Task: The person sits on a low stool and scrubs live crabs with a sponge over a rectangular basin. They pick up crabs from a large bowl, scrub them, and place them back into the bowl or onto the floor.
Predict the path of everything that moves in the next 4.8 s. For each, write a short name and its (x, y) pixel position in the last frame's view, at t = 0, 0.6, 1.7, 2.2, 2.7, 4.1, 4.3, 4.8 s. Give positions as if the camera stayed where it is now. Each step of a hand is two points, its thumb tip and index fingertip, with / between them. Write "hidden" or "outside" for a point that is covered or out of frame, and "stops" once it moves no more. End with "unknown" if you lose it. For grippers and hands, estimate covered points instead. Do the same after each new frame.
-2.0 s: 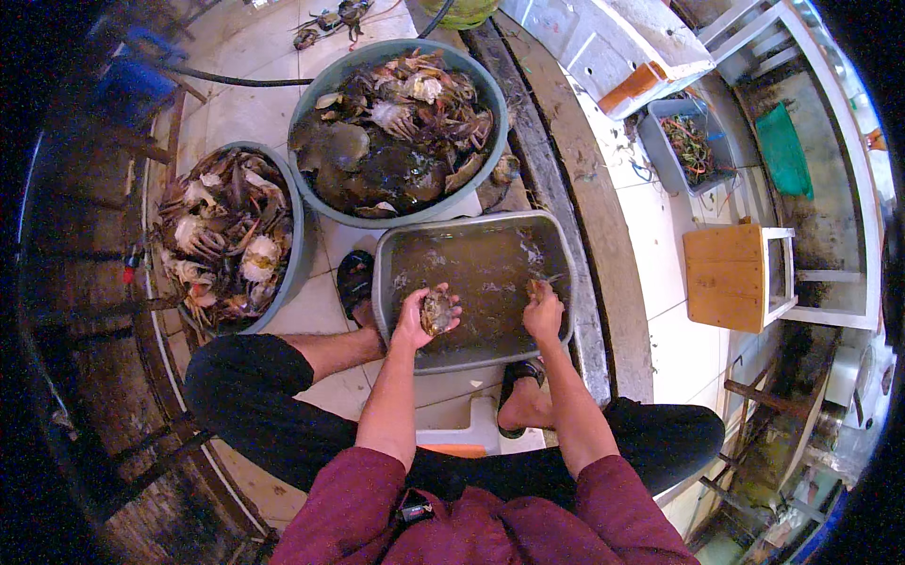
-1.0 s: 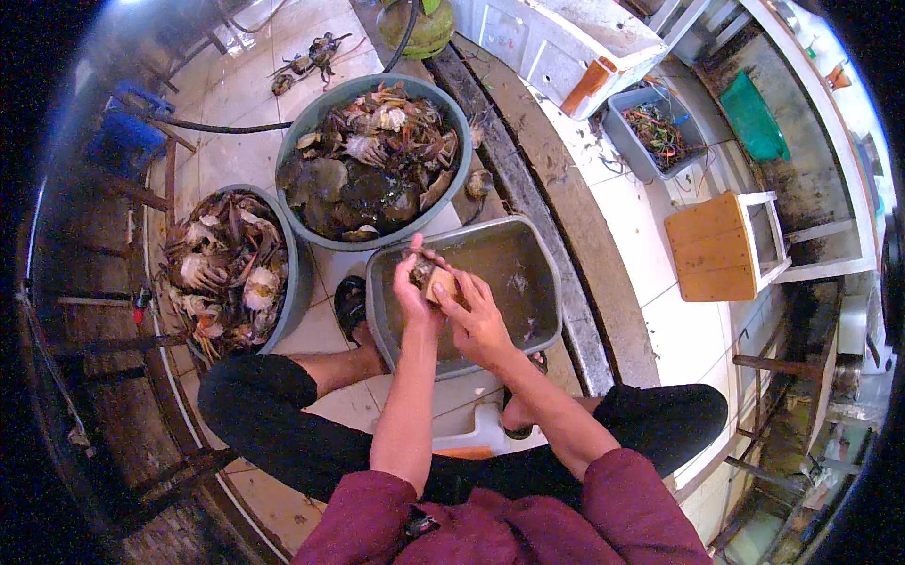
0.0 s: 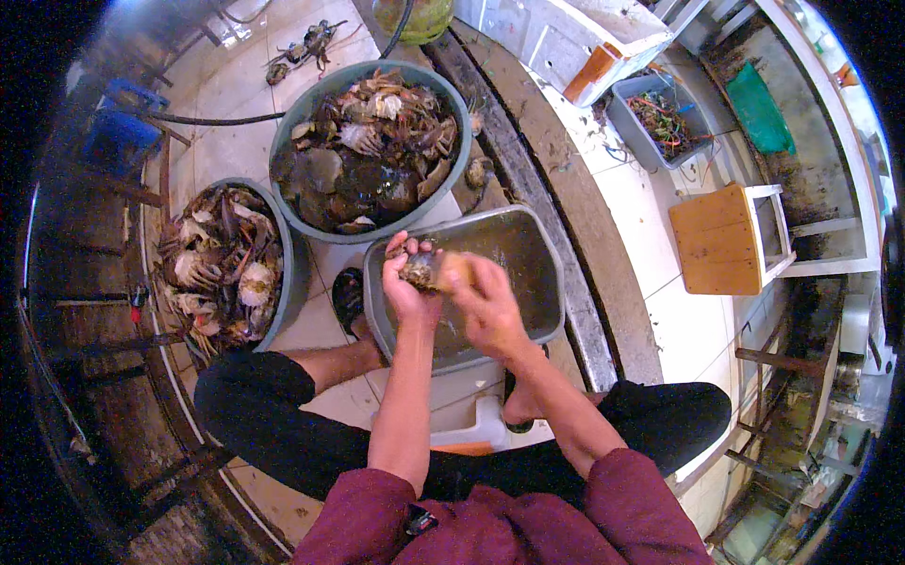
small brown crab: (421, 270) (433, 272) (417, 264) (422, 268) (430, 292) stops
tan scrubbing sponge: (451, 271) (472, 261) (441, 280) (446, 289) (503, 288) (474, 273) (507, 282) (453, 289)
left hand: (406, 253)/(407, 232) (411, 259)/(408, 241) (398, 240)/(409, 236) (399, 239)/(411, 233) (399, 272)/(419, 267) (417, 263)/(424, 262) stops
right hand: (471, 298)/(453, 269) (474, 298)/(461, 269) (473, 300)/(449, 279) (475, 301)/(446, 283) (503, 292)/(499, 281) (492, 297)/(470, 280) (513, 298)/(502, 283) (468, 313)/(446, 295)

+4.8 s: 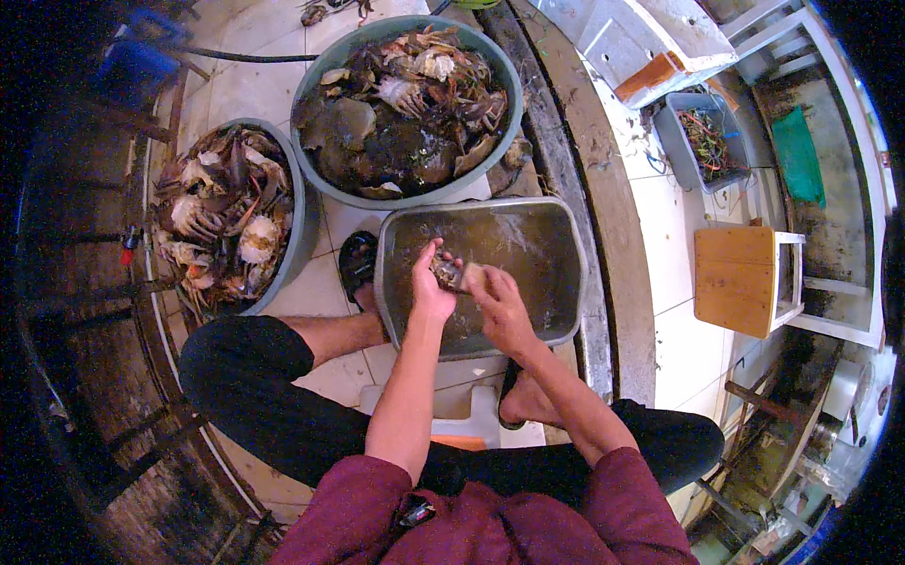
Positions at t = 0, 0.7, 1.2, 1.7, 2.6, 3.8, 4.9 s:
small brown crab: (448, 271) (455, 286) (471, 290) (470, 248) (455, 252) (442, 258) (436, 260)
tan scrubbing sponge: (474, 277) (517, 285) (507, 243) (512, 244) (500, 238) (507, 264) (464, 270)
left hand: (434, 243)/(442, 242) (440, 258)/(458, 258) (474, 279)/(485, 268) (437, 236)/(466, 233) (421, 217)/(447, 229) (413, 227)/(431, 226) (414, 245)/(423, 238)
right hand: (484, 304)/(465, 282) (519, 285)/(521, 271) (514, 258)/(509, 235) (516, 260)/(513, 235) (508, 264)/(505, 235) (510, 286)/(504, 264) (471, 289)/(467, 262)

